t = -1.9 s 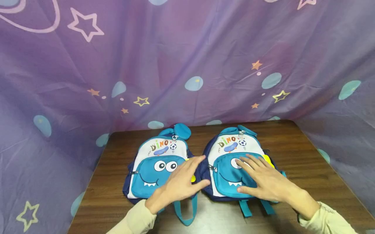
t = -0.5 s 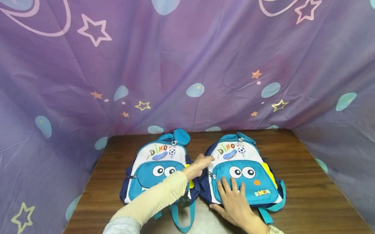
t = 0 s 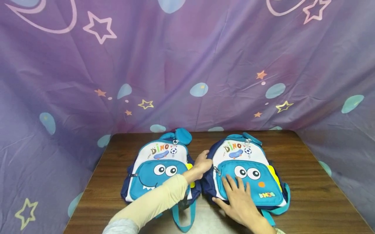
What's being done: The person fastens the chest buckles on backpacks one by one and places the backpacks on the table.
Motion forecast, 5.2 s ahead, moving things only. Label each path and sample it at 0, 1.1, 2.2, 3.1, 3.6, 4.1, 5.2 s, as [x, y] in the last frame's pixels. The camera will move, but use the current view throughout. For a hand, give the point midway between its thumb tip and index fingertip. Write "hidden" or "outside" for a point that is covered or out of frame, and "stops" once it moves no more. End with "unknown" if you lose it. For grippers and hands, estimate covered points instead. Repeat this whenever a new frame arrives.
blue dino backpack: [241, 171] [244, 167] [250, 160] [253, 164] [254, 163] [258, 165] [260, 164]
left hand: [215, 155] [227, 135] [257, 125] [258, 127] [256, 125] [248, 127] [245, 171]
right hand: [222, 185] [235, 168] [257, 161] [267, 157] [253, 160] [261, 158] [274, 154]

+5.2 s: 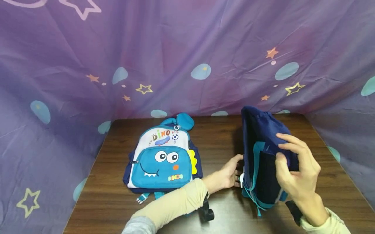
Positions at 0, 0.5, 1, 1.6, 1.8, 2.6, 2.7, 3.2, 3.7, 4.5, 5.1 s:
blue dino backpack: [267, 155] [275, 151] [271, 148] [263, 147] [259, 153] [255, 160] stops
left hand: [249, 159] [253, 156] [241, 152] [228, 144] [225, 149] [228, 149] [228, 150] [221, 167] [231, 180] [244, 162] [252, 164]
right hand: [284, 146] [308, 145] [313, 145] [309, 149] [304, 156] [299, 166] [298, 167] [281, 164] [253, 170] [263, 165] [264, 165]

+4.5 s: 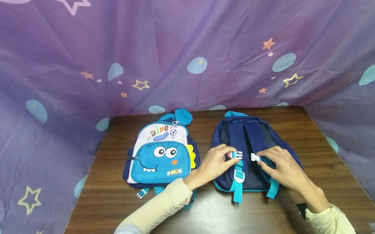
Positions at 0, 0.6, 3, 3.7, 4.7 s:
left hand: [242, 156] [250, 158] unknown
right hand: [261, 158] [261, 158] [208, 164] [139, 176] [137, 165]

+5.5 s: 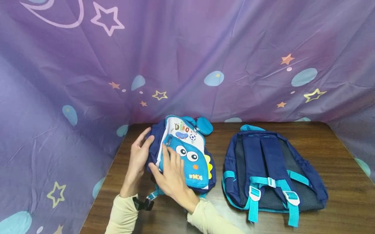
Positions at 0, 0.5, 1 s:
blue dino backpack: [180, 155] [175, 150] [166, 150]
left hand: [159, 131] [175, 123] [172, 124]
right hand: [163, 152] [176, 141] [179, 128]

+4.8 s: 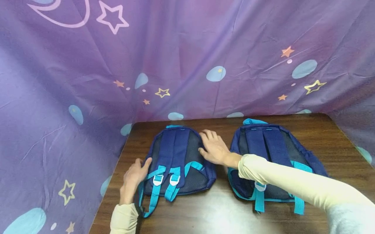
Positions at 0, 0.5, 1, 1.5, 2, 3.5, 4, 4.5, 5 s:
left hand: [153, 161] [146, 179] [147, 178] [154, 168] [155, 172] [147, 155] [161, 162] [167, 163] unknown
right hand: [202, 144] [172, 175] [178, 182] [183, 183] [182, 177] [180, 168] [184, 163] [180, 160] unknown

